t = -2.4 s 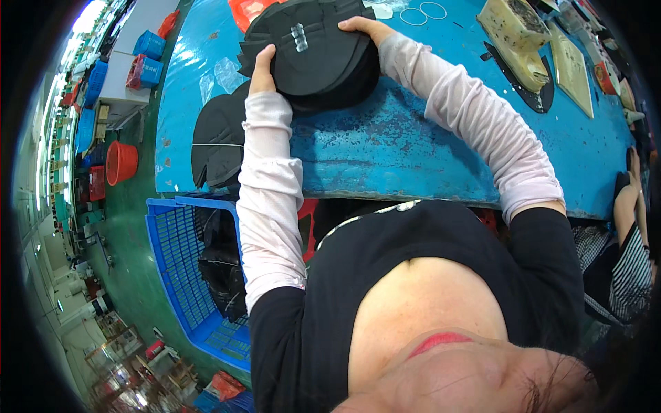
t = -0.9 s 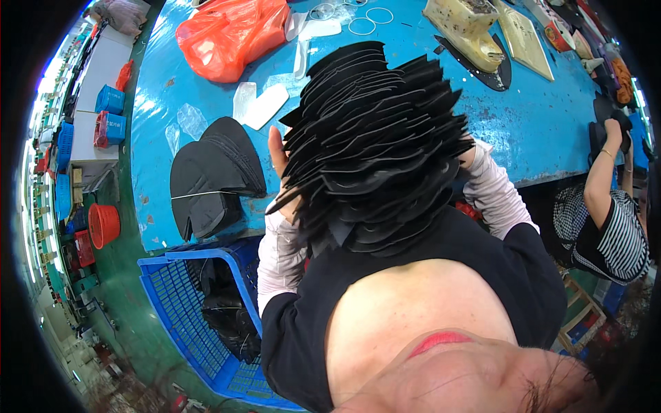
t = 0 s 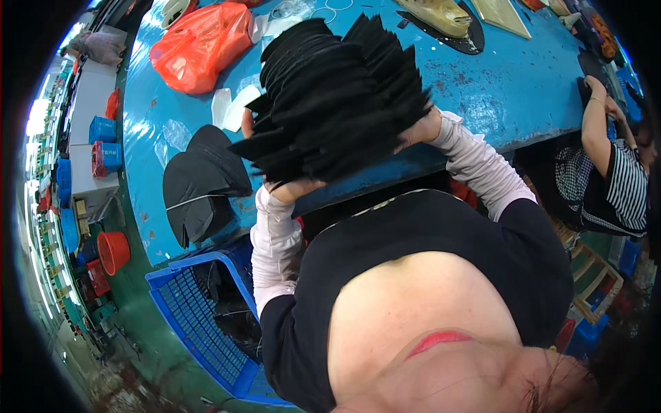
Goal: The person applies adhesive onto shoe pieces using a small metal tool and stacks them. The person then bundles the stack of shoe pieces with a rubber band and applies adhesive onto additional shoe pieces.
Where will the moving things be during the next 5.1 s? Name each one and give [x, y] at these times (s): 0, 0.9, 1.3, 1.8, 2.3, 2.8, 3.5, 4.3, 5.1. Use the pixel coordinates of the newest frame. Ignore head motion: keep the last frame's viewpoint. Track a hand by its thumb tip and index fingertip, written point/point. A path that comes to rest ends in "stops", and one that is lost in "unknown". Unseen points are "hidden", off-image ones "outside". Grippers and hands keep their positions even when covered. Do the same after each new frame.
tall stack of black shoe pieces with glue marks: [336, 101] [443, 105] [546, 91] outside outside outside stops
stack of black shoe uppers: [202, 186] [202, 186] [202, 186] [202, 186] [202, 186] [202, 186] [212, 175] [322, 157] [217, 159]
white rubber band: [193, 199] [193, 199] [193, 199] [193, 199] [193, 199] [193, 199] [207, 180] [315, 163] hidden
left hand: [327, 181]/[298, 117] [413, 104]/[394, 73] [538, 75]/[530, 62] outside [571, 115]/[559, 63] [363, 175]/[360, 134] [195, 178]/[184, 203] [312, 186]/[266, 169] [215, 202]/[212, 186]
right hand: [393, 157]/[365, 99] [489, 113]/[467, 79] [563, 105]/[560, 95] outside [537, 8]/[530, 16] outside [208, 173]/[233, 150] [344, 147]/[333, 106] [315, 29]/[314, 29]

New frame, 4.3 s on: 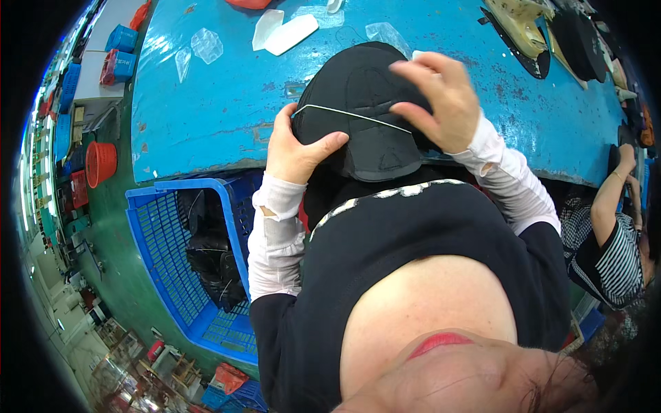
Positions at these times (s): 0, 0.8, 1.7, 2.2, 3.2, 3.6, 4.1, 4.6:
stack of black shoe uppers: [362, 112] [248, 78] [362, 105] [391, 96] [291, 102] [288, 110] [418, 131] [419, 113]
left hand: [344, 136]/[294, 105] [230, 122]/[231, 105] [299, 139]/[306, 82] [337, 121]/[335, 64] [265, 138]/[263, 123] [290, 158]/[268, 137] [368, 135]/[350, 89] [394, 139]/[330, 48]
right hand: [395, 108]/[400, 64] outside [368, 57]/[356, 56] [409, 47]/[391, 47] [399, 22]/outside [311, 67]/[308, 27] [457, 133]/[479, 64] [453, 138]/[477, 74]

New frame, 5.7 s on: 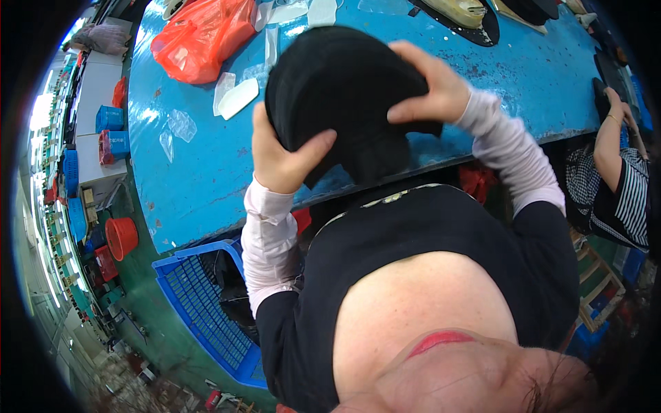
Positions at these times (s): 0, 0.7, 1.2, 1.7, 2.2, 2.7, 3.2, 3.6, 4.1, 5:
stack of black shoe uppers: [346, 98] [367, 111] [356, 118] [348, 103] [354, 103] stops
small metal glue applicator: hidden hidden hidden hidden [480, 14] [480, 7] [485, 13] [483, 11] [483, 12] [378, 85]
left hand: [334, 134]/[292, 92] [289, 132]/[275, 123] [330, 131]/[315, 125] [336, 130]/[326, 111] [340, 155]/[333, 132] [358, 168]/[347, 147] [360, 167]/[347, 145] unknown
right hand: [390, 118]/[374, 61] [314, 80]/[287, 65] [332, 64]/[309, 31] [387, 72]/[402, 43] [486, 14]/[495, 10] [485, 6]/[494, 8] [496, 6]/[498, 7] [495, 12]/[493, 13] [494, 15]/[493, 8] [389, 87]/[381, 66]

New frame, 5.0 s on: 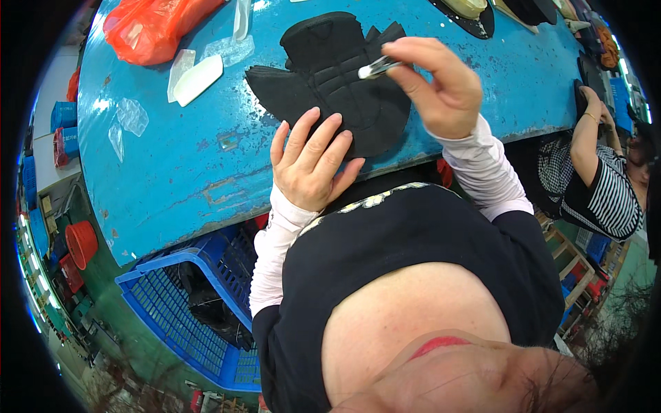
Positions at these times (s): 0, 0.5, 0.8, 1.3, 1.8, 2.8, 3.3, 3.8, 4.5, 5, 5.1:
small metal glue applicator: [378, 68] [352, 88] [340, 64] [342, 71] [413, 42] [348, 79] [338, 66] [427, 60] [359, 73] [348, 83] [349, 81]
black shoe upper piece: [338, 85] [338, 85] [338, 85] [338, 85] [243, 115] [225, 135] [225, 135] [225, 135] hidden hidden hidden
black shoe upper piece: hidden hidden hidden hidden [342, 85] [342, 85] [342, 85] [348, 86] [218, 147] stops
left hand: [354, 158]/[346, 135] [356, 158]/[346, 135] [357, 159]/[348, 136] [361, 159]/[346, 139] [236, 180]/[237, 168] [359, 159]/[346, 134] [362, 160]/[347, 135] [346, 150]/[352, 138] [233, 207]/[223, 181] [343, 150]/[352, 134] [342, 151]/[351, 135]
right hand: [389, 72]/[387, 48] [361, 93]/[348, 76] [350, 69]/[337, 54] [355, 83]/[342, 71] [449, 44]/[450, 17] [355, 79]/[346, 67] [353, 69]/[343, 58] [444, 70]/[450, 41] [368, 73]/[359, 57] [356, 88]/[346, 75] [357, 81]/[348, 69]

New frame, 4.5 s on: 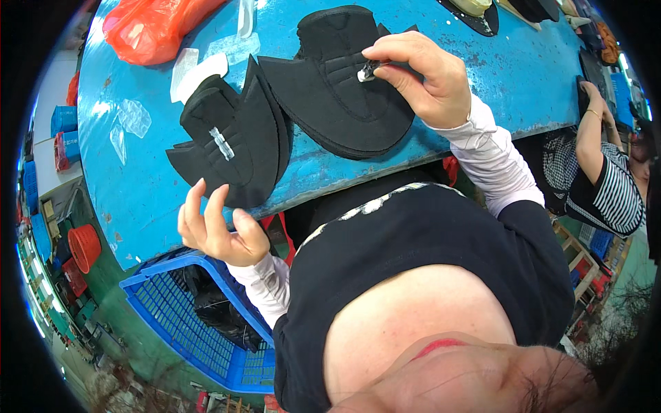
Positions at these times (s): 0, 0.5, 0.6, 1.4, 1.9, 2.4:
small metal glue applicator: [369, 71] [357, 81] [358, 79] [348, 62] [414, 50] [351, 51]
left hand: [241, 210]/[230, 183] [352, 150]/[361, 133] [351, 150]/[360, 134] [361, 155]/[360, 134] [358, 151]/[360, 128] [349, 147]/[361, 130]
right hand: [377, 71]/[369, 55] [365, 86]/[356, 73] [365, 79]/[357, 67] [359, 67]/[348, 57] [426, 59]/[432, 37] [364, 51]/[356, 39]

